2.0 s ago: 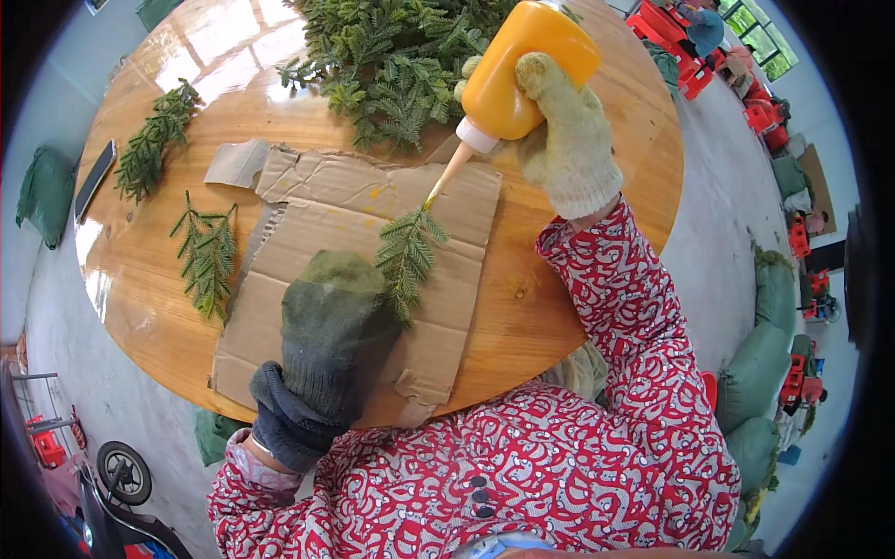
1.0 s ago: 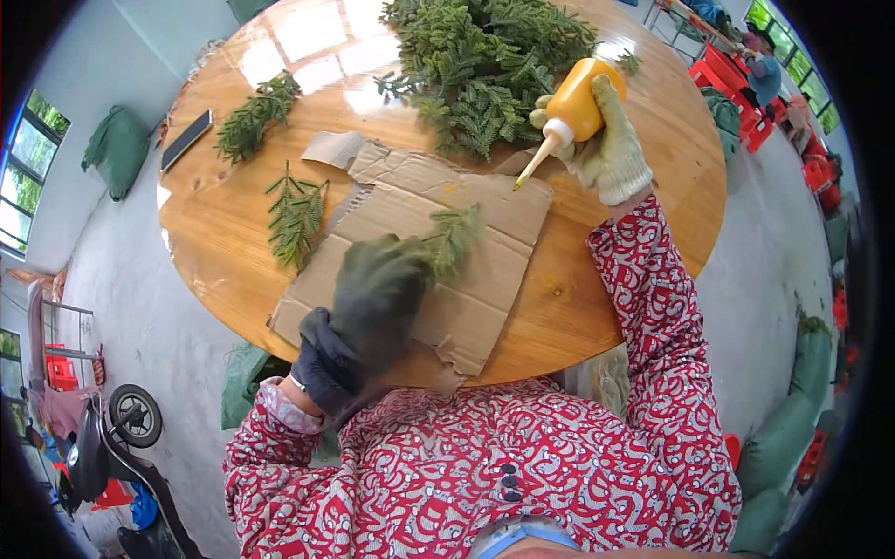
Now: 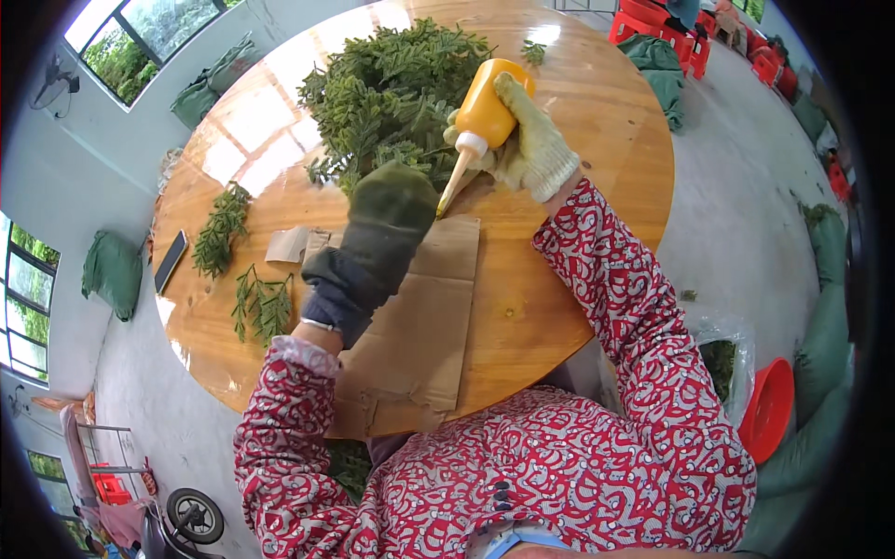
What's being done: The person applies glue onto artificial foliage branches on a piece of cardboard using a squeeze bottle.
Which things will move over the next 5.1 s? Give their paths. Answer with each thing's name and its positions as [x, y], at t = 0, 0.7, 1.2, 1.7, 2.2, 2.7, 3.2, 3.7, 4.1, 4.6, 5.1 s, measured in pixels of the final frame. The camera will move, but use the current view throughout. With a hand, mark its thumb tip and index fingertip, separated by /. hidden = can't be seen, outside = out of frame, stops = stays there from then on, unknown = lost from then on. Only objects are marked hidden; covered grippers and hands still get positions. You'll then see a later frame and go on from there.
yellow glue squeeze bottle: [489, 108] [487, 107] [483, 104] [490, 106] [485, 109] [482, 115] [481, 114] [478, 114] [456, 138] [449, 168] [444, 176]
green artificial fir sprig: hidden [320, 261] [391, 258] [374, 255] [372, 328] [407, 338] [468, 310] [473, 320] [423, 304] [434, 309] [437, 311]
green artificial fir sprig: hidden hidden hidden [327, 221] [366, 231] [368, 241] [364, 263] stops
left hand: [408, 202]/[412, 195] [277, 247]/[283, 222] [372, 205]/[376, 199] [304, 177]/[329, 189] [350, 303]/[356, 280] [334, 280]/[342, 241] [413, 329]/[426, 292] [420, 329]/[430, 308] [407, 370]/[406, 347] [421, 385]/[421, 353] [413, 388]/[419, 362]
right hand: [507, 78]/[475, 92] [505, 77]/[472, 91] [502, 75]/[467, 92] [509, 77]/[470, 93] [502, 76]/[467, 89] [499, 85]/[461, 99] [503, 74]/[467, 88] [502, 69]/[461, 85] [474, 89]/[433, 104] [453, 156]/[425, 135] [448, 163]/[422, 150]

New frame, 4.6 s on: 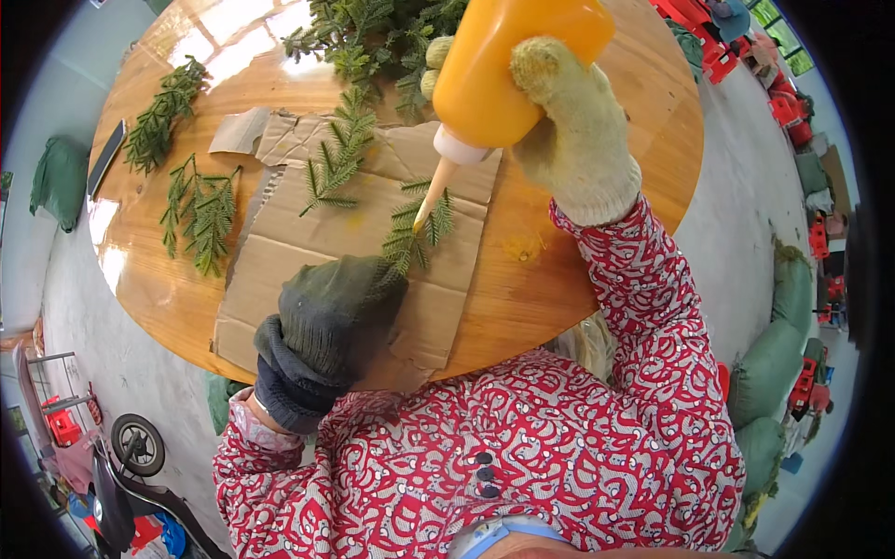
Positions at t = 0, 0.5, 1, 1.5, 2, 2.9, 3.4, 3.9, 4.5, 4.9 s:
yellow glue squeeze bottle: [506, 64] [486, 73] [488, 74] [492, 82] [497, 83] [512, 65] [504, 71] [503, 73] hidden hidden
green artificial fir sprig: [417, 232] [422, 235] [427, 221] [421, 217] [425, 218] [429, 217] [430, 221] [441, 217] [444, 226] [446, 229]
left hand: [389, 322]/[394, 283] [382, 327]/[393, 297] [385, 298]/[403, 269] [380, 296]/[401, 274] [382, 298]/[401, 277] [387, 293]/[406, 271] [384, 298]/[400, 276] [387, 277]/[407, 236] [405, 307]/[434, 267] [404, 316]/[433, 270]
right hand: [530, 51]/[478, 17] [506, 59]/[460, 35] [494, 52]/[468, 37] [491, 66]/[472, 40] [507, 61]/[492, 34] [545, 24]/[506, 20] [526, 31]/[493, 19] [519, 28]/[489, 23] unknown

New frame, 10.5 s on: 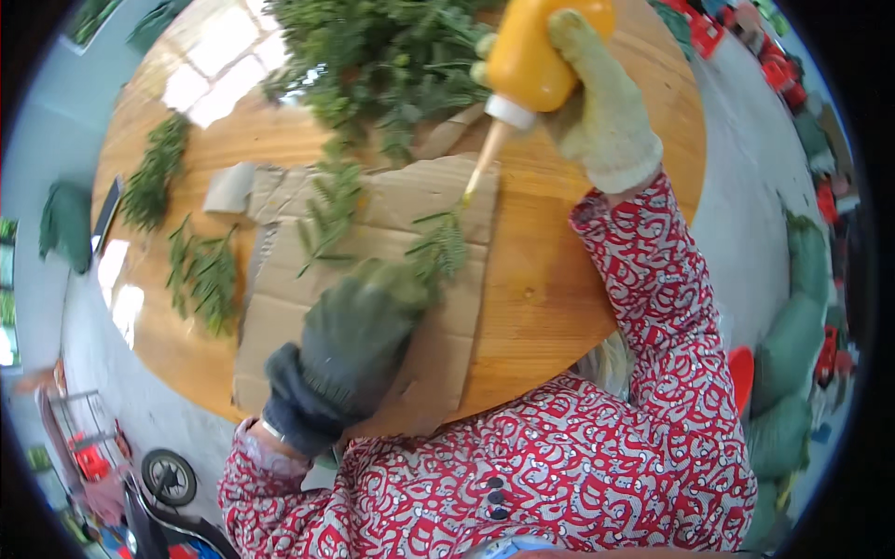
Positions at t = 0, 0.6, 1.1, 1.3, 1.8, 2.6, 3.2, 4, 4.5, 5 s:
yellow glue squeeze bottle: [540, 50] [512, 39] [509, 45] [513, 45] [506, 41] [511, 45] [510, 42] [493, 51] [483, 75] [474, 87]
green artificial fir sprig: [438, 249] [355, 231] [196, 267] stops
green artificial fir sprig: [330, 212] [330, 212] [330, 212] [330, 212] [322, 202] [338, 266] [359, 232] [382, 234] [398, 232] [390, 245]
left hand: [402, 325]/[417, 288] [321, 287]/[327, 273] [171, 253]/[160, 237] [229, 243]/[218, 223] [328, 245]/[318, 253] [327, 230]/[338, 209] [310, 280]/[308, 273] [334, 278]/[340, 269] [372, 310]/[379, 292] [378, 287]/[373, 255]
right hand: [562, 21]/[520, 12] [536, 9]/[480, 29] [535, 14]/[484, 31] [543, 15]/[492, 31] [537, 14]/[481, 25] [537, 15]/[486, 26] [538, 16]/[481, 27] [525, 24]/[469, 31] [502, 58]/[455, 57] [493, 68]/[452, 72]

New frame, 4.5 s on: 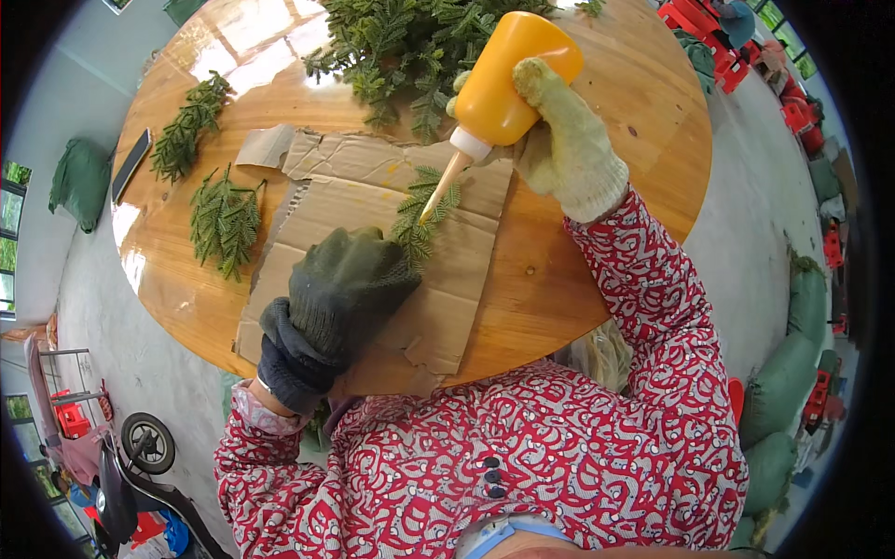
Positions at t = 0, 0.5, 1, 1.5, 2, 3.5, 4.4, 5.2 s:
yellow glue squeeze bottle: [510, 81] [502, 91] [518, 84] [528, 84] [534, 88] hidden [549, 74] [562, 62]
left hand: [387, 290]/[395, 273] [398, 266]/[397, 235] [394, 273]/[395, 232] [405, 280]/[420, 243] [413, 278]/[417, 252] [404, 287]/[420, 243] [406, 289]/[420, 247] [406, 291]/[423, 250]
right hand: [530, 67]/[487, 63] [521, 75]/[482, 76] [542, 66]/[498, 59] [550, 63]/[508, 53] [552, 71]/[513, 45] unknown

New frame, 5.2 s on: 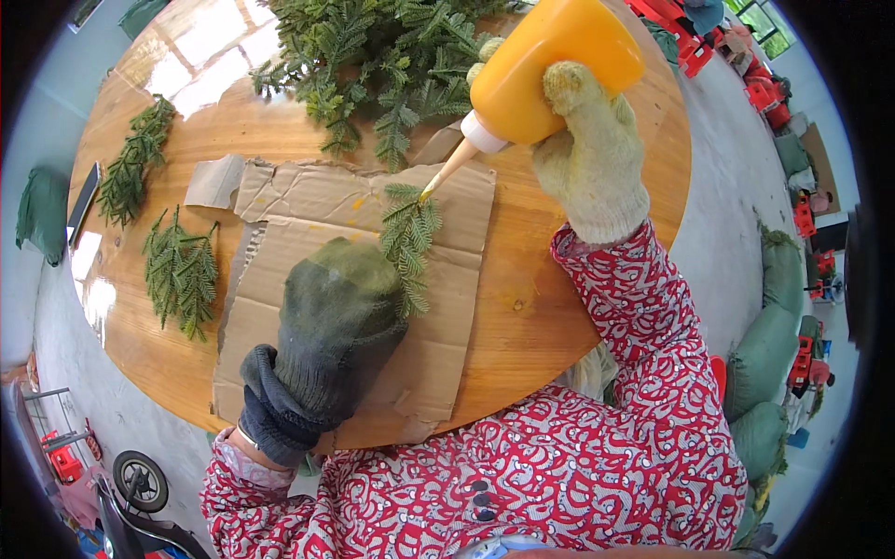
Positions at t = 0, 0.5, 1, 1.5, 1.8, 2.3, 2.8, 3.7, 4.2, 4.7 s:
yellow glue squeeze bottle: [544, 70] [552, 65] [553, 61] [553, 58] [553, 55] [532, 53] [522, 41] [537, 43] [535, 42] [527, 41]
green artificial fir sprig: [410, 243] [411, 245] [412, 244] [411, 243] [410, 241] [388, 231] [385, 203] [181, 256] stops
left hand: [383, 319]/[398, 276] [387, 320]/[399, 276] [385, 321]/[399, 275] [386, 320]/[397, 277] [386, 315]/[396, 279] [333, 289]/[338, 259] [358, 261]/[357, 251] [358, 154]/[355, 135] [310, 160]/[308, 162] [365, 136]/[365, 137]
right hand: [550, 73]/[542, 35] [552, 70]/[543, 31] [554, 62]/[546, 29] [558, 58]/[547, 29] [565, 52]/[547, 29] [566, 33]/[517, 33] [551, 24]/[508, 25] [569, 29]/[522, 27] [568, 27]/[521, 25] [558, 27]/[514, 28]

